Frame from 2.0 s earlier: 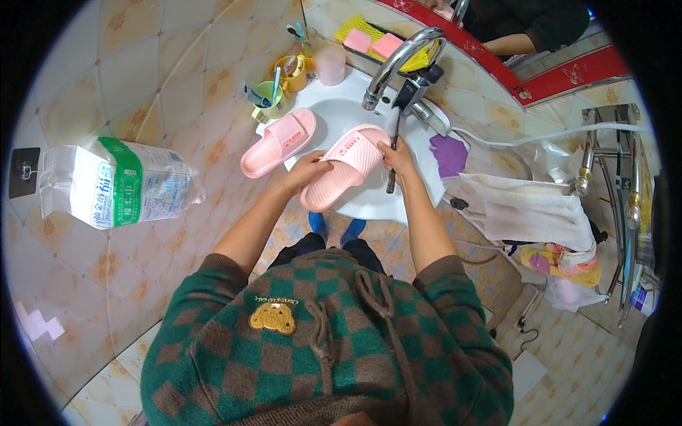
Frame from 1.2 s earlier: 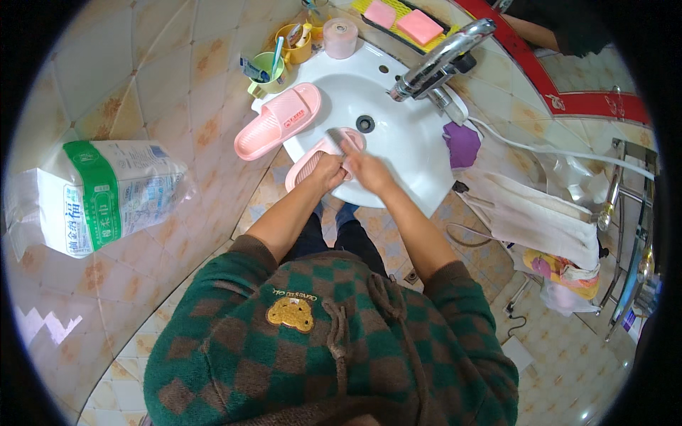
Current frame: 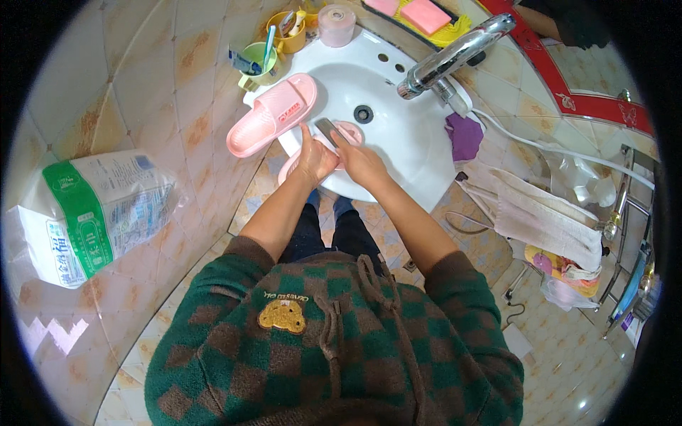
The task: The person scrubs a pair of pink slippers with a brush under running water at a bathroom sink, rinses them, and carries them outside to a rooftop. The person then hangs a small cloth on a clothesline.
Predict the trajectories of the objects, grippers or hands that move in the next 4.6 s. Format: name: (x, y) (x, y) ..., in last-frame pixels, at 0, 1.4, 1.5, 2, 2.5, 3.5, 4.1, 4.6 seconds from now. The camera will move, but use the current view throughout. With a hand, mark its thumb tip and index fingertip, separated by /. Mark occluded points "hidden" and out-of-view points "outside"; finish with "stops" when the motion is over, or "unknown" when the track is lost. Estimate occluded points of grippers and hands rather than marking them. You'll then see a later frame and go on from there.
pink slipper: (325, 147) (333, 156) (331, 155) (331, 148) (330, 147) (324, 158) (323, 158) (326, 164)
dark grey scrubbing brush: (336, 140) (355, 135) (351, 131) (354, 151) (344, 155) (342, 155) (351, 119) (343, 124)
left hand: (299, 122)/(338, 125) (329, 135)/(340, 136) (324, 134)/(334, 133) (323, 130)/(334, 129) (322, 133)/(331, 132) (317, 127)/(323, 127) (316, 127)/(321, 130) (319, 128)/(331, 133)
right hand: (340, 154)/(335, 135) (357, 142)/(357, 124) (353, 146)/(353, 127) (352, 162)/(353, 144) (345, 174)/(343, 151) (345, 172)/(344, 148) (350, 133)/(353, 111) (344, 143)/(343, 123)

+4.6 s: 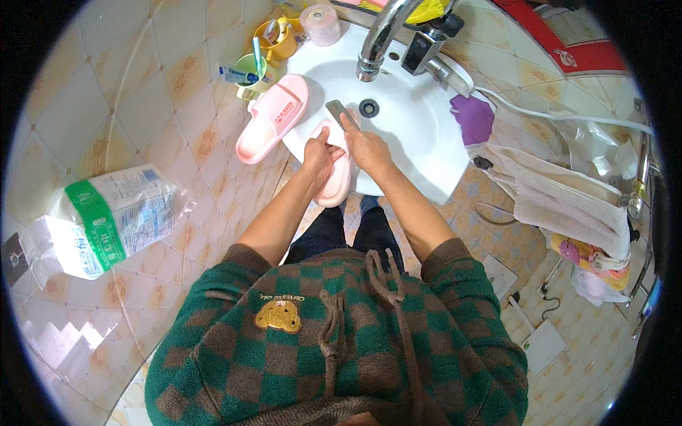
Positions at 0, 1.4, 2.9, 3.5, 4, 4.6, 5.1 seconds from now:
pink slipper: (335, 162) (353, 139) (363, 138) (339, 139) (347, 152) (354, 119) (356, 122)
dark grey scrubbing brush: (344, 120) (382, 135) (381, 88) (362, 110) (380, 90) (389, 86) (379, 105)
left hand: (323, 127)/(336, 131) (334, 117)/(345, 119) (360, 100)/(365, 109) (343, 105)/(347, 107) (361, 123)/(359, 112) (324, 93)/(323, 91) (331, 64)/(349, 80)
right hand: (348, 139)/(344, 119) (366, 122)/(368, 115) (380, 106)/(377, 82) (367, 125)/(361, 100) (379, 101)/(378, 76) (370, 106)/(390, 62) (392, 129)/(377, 100)

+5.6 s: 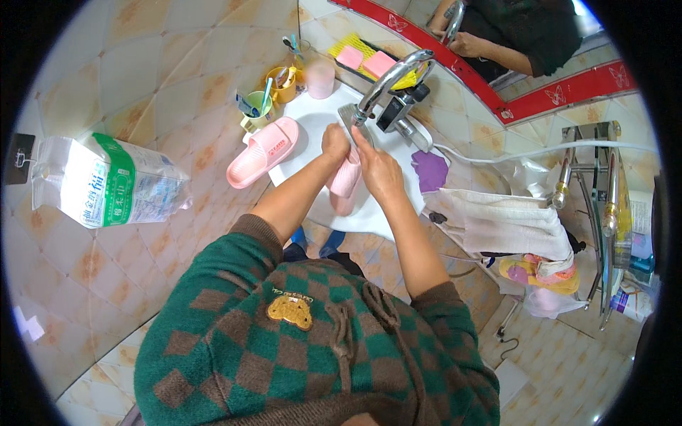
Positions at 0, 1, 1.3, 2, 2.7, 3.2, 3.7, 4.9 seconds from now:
pink slipper: (344, 176) (339, 158) (347, 159) (341, 136) (335, 143) (336, 146) (333, 154) (326, 168)
dark grey scrubbing brush: (355, 129) (360, 154) (371, 147) (359, 145) (344, 170) (344, 166) (351, 154) (342, 130)
left hand: (344, 119)/(345, 131) (341, 109)/(350, 122) (347, 112)/(357, 120) (349, 137)/(358, 143) (335, 138)/(341, 136) (340, 150)/(344, 146) (331, 167)/(337, 162) (295, 113)/(316, 122)
right hand: (364, 164)/(357, 139) (365, 175)/(359, 149) (359, 159)/(377, 127) (347, 164)/(375, 135) (348, 190)/(342, 166) (351, 187)/(345, 165) (356, 176)/(353, 153) (341, 160)/(348, 131)

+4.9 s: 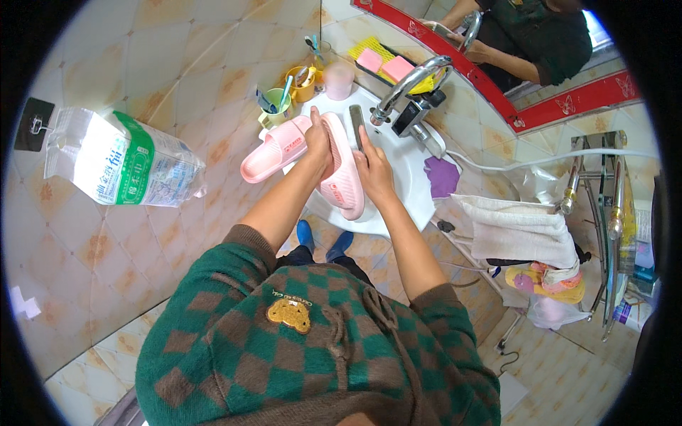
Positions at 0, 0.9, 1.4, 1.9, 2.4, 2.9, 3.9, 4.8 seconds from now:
pink slipper: (340, 168) (357, 182) (347, 169) (352, 168) (353, 166) (346, 168) (350, 161) (342, 154)
dark grey scrubbing brush: (359, 130) (368, 156) (374, 162) (378, 145) (383, 140) (374, 151) (370, 127) (380, 168)
left hand: (313, 112)/(332, 123) (334, 128)/(355, 134) (327, 121)/(346, 128) (360, 126)/(359, 137) (353, 120)/(357, 135) (356, 119)/(358, 128) (343, 116)/(347, 129) (324, 105)/(341, 114)
right hand: (357, 160)/(366, 131) (375, 180)/(368, 154) (372, 179)/(372, 153) (381, 169)/(380, 145) (382, 165)/(384, 139) (375, 168)/(374, 143) (373, 157)/(372, 131) (383, 190)/(382, 168)

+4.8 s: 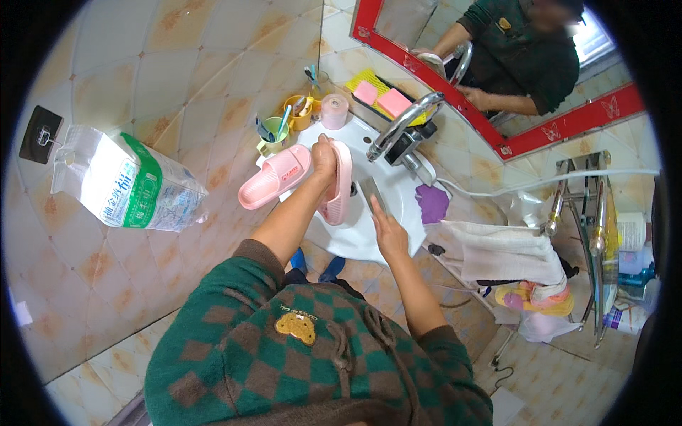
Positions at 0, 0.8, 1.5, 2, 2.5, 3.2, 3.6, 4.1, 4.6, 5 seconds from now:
pink slipper: (337, 183) (354, 175) (341, 162) (336, 160) (332, 174) (325, 163) (348, 148) (350, 150) (355, 179) (345, 176)
dark grey scrubbing brush: (373, 197) (373, 162) (367, 176) (374, 202) (364, 175) (377, 174) (380, 164) (365, 191) (383, 158) (372, 158)
left hand: (320, 135)/(337, 143) (356, 165)/(373, 172) (356, 157)/(364, 159) (348, 152)/(356, 159) (343, 157)/(355, 163) (346, 147)/(357, 154) (356, 157)/(363, 162) (349, 161)/(345, 152) (352, 179)/(360, 177) (341, 180)/(347, 177)
right hand: (376, 219)/(375, 197) (359, 191)/(386, 161) (372, 204)/(368, 183) (375, 219)/(367, 199) (362, 210)/(355, 185) (367, 198)/(366, 178) (367, 189)/(373, 169) (371, 215)/(369, 194) (377, 187)/(376, 168) (373, 177)/(371, 157)

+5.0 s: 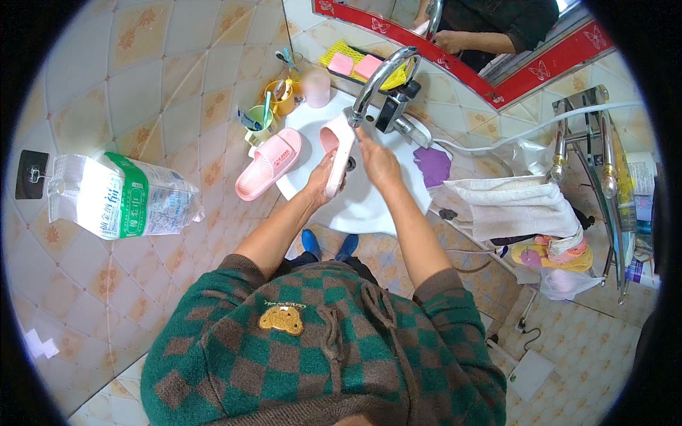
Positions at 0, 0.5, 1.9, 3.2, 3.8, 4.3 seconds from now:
pink slipper: (338, 151) (334, 161) (308, 202) (315, 206) (316, 201) (333, 139)
dark grey scrubbing brush: (359, 128) (366, 126) (321, 180) (333, 181) (333, 188) (345, 168)
left hand: (333, 156)/(340, 151) (329, 163)/(348, 167) (303, 204)/(305, 210) (311, 208)/(300, 211) (313, 201)/(305, 205) (331, 144)/(335, 145)
right hand: (363, 147)/(359, 127) (361, 134)/(360, 116) (327, 196)/(321, 181) (335, 189)/(334, 181) (335, 204)/(335, 189) (349, 189)/(345, 168)

